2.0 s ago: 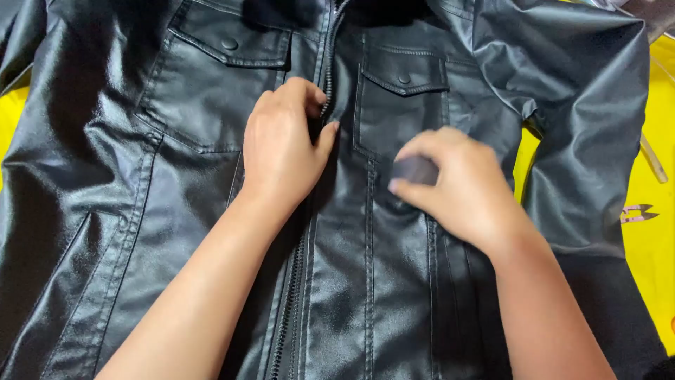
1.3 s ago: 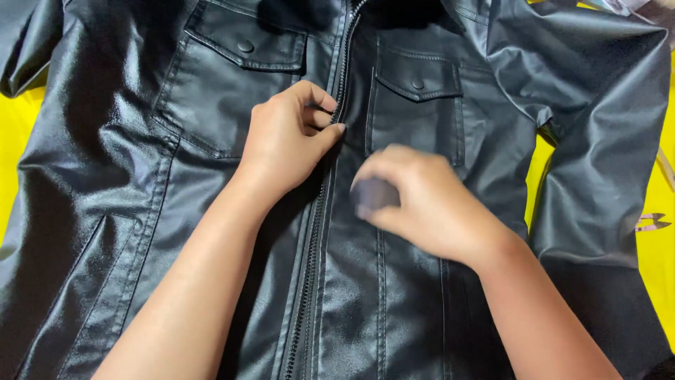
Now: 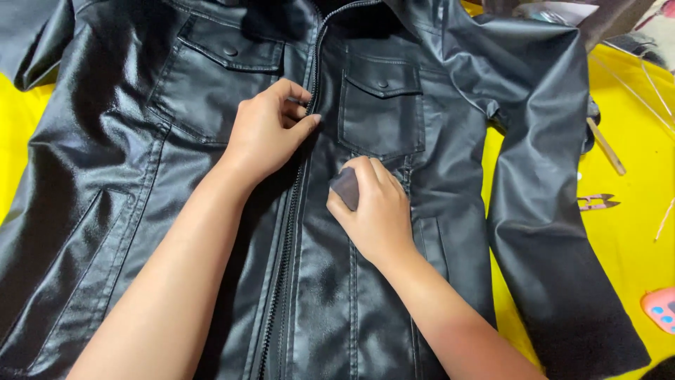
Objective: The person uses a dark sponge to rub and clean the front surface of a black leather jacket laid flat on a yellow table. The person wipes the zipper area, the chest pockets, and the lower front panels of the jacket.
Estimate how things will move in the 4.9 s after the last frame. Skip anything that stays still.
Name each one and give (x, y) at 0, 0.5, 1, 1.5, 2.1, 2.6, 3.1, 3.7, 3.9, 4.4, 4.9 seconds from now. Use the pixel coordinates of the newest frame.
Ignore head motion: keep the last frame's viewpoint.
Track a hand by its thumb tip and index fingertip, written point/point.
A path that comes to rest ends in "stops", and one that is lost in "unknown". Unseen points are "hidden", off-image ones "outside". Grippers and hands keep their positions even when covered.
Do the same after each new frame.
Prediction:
dark grey sponge: (346, 188) (346, 187) (347, 185) (385, 213) (383, 184) (354, 163) (336, 172) (315, 199) (341, 176) (323, 210) (337, 171)
left hand: (313, 122)/(307, 101) (316, 128)/(308, 100) (322, 128)/(310, 102) (320, 139)/(310, 107) (309, 118)/(309, 106) stops
right hand: (334, 188)/(345, 175) (334, 186)/(344, 173) (336, 189)/(347, 173) (374, 224)/(370, 194) (372, 194)/(371, 174) (353, 176)/(343, 152) (340, 182)/(325, 156) (333, 213)/(304, 189) (326, 182)/(330, 165) (346, 224)/(314, 199) (349, 188)/(330, 158)

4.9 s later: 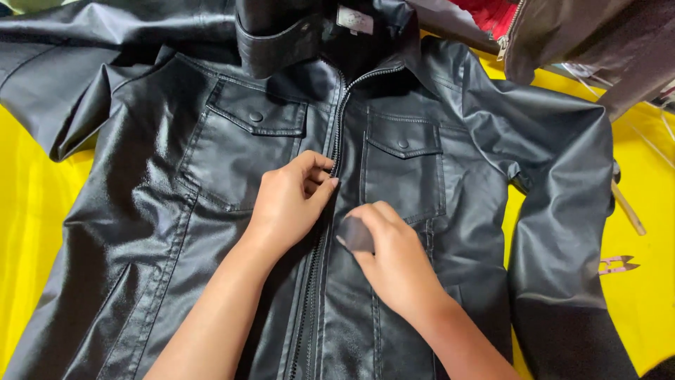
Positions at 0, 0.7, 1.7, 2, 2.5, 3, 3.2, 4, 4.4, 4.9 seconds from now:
dark grey sponge: (355, 234) (335, 256) (348, 286) (350, 280) (355, 244) (386, 269) (437, 245) (386, 214) (376, 210) (372, 211)
left hand: (331, 183)/(332, 170) (330, 184)/(331, 171) (330, 183)/(329, 170) (331, 185)/(332, 171) (333, 179)/(334, 172) (360, 195)/(339, 166) (369, 198)/(354, 168) (352, 191)/(361, 180) stops
right hand: (366, 251)/(349, 221) (346, 279)/(331, 244) (369, 305)/(341, 275) (369, 297)/(339, 266) (369, 264)/(346, 228) (375, 288)/(368, 248) (421, 251)/(431, 231) (391, 222)/(382, 201) (376, 220)/(374, 196) (372, 222)/(372, 198)

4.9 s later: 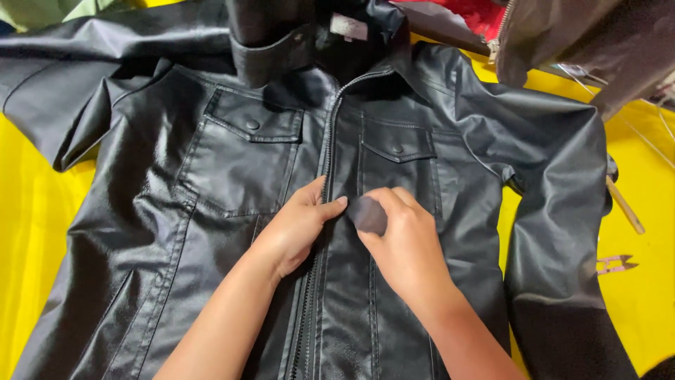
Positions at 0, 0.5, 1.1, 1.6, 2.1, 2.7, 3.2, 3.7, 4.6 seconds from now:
dark grey sponge: (367, 215) (375, 151) (351, 226) (344, 240) (351, 211) (352, 320) (344, 248) (343, 291) (341, 257)
left hand: (350, 197)/(357, 186) (328, 185)/(334, 185) (315, 137)/(343, 168) (296, 151)/(359, 174) (299, 153)/(344, 174) (334, 161)/(371, 175) (331, 174)/(349, 186) (331, 166)/(360, 178) (344, 184)/(354, 188)
right hand: (367, 226)/(367, 202) (362, 158)/(376, 140) (346, 238)/(339, 214) (352, 257)/(339, 227) (363, 225)/(345, 197) (374, 334)/(339, 307) (351, 264)/(339, 233) (361, 307)/(336, 275) (330, 277)/(332, 248)

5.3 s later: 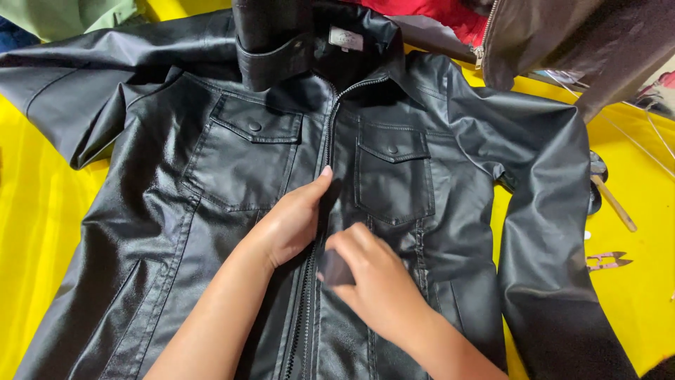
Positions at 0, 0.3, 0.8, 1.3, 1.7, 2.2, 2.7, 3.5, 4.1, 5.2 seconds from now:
dark grey sponge: (335, 268) (338, 305) (366, 211) (404, 251) (349, 222) (427, 237) (416, 236) (357, 203) (343, 193) (361, 224)
left hand: (333, 169)/(362, 184) (329, 166)/(359, 179) (332, 166)/(361, 187) (341, 176)/(360, 192) (335, 181)/(335, 189) (347, 201)/(357, 186) (348, 203)/(359, 191) (333, 188)/(331, 180) (331, 157)/(342, 171) (322, 129)/(335, 157)
right hand: (321, 282)/(330, 254) (320, 325)/(330, 299) (350, 214)/(362, 200) (392, 257)/(400, 246) (334, 218)/(348, 210) (413, 239)/(427, 226) (408, 246)/(407, 220) (344, 211)/(344, 190) (344, 200)/(340, 181) (347, 231)/(347, 212)

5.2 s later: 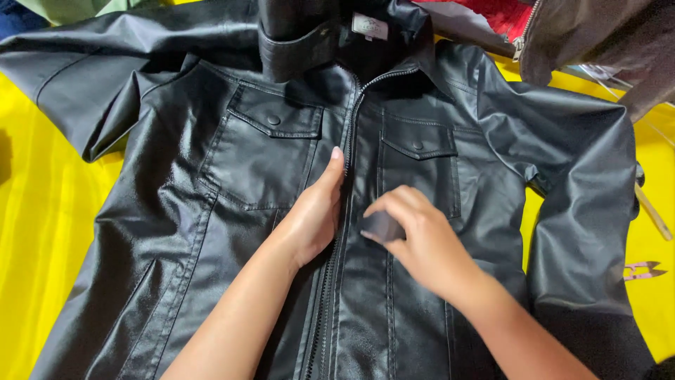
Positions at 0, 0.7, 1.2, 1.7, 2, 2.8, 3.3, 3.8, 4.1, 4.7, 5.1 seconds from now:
dark grey sponge: (382, 227) (383, 197) (435, 229) (427, 234) (452, 227) (561, 208) (614, 200) (671, 183) (486, 243) (406, 222) (399, 215)
left hand: (348, 127)/(356, 155) (338, 134)/(348, 159) (377, 212)/(378, 180) (371, 210)/(375, 179) (373, 210)/(377, 179) (374, 209)/(379, 183) (375, 211)/(381, 185) (357, 198)/(357, 161) (377, 227)/(371, 164) (369, 263)/(360, 166) (369, 262)/(360, 166)
right hand: (367, 234)/(367, 214) (363, 208)/(367, 187) (427, 244)/(423, 216) (424, 242)/(416, 218) (443, 240)/(440, 214) unknown

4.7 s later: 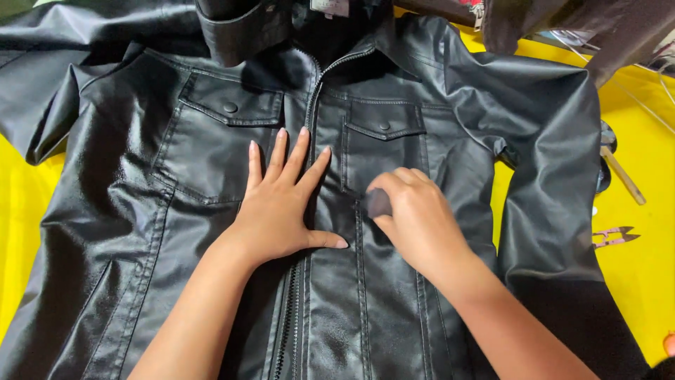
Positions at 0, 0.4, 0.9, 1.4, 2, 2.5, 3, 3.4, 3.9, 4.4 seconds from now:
dark grey sponge: (379, 204) (371, 197) (345, 223) (351, 189) (324, 252) (331, 244) (353, 214) (347, 249) (340, 237) (352, 204)
left hand: (344, 248)/(328, 150) (345, 247)/(328, 150) (309, 175)/(308, 134) (309, 173)/(302, 130) (305, 171)/(304, 131) (307, 173)/(306, 134) (324, 173)/(309, 137) (319, 164)/(316, 145) (316, 165)/(314, 145) (315, 167)/(313, 145)
right hand: (381, 221)/(372, 195) (377, 216)/(371, 192) (365, 237)/(338, 210) (335, 209)/(345, 183) (337, 264)/(322, 234) (338, 255)/(327, 226) (337, 231)/(346, 204) (332, 261)/(331, 233) (335, 250)/(331, 224) (362, 222)/(343, 190)

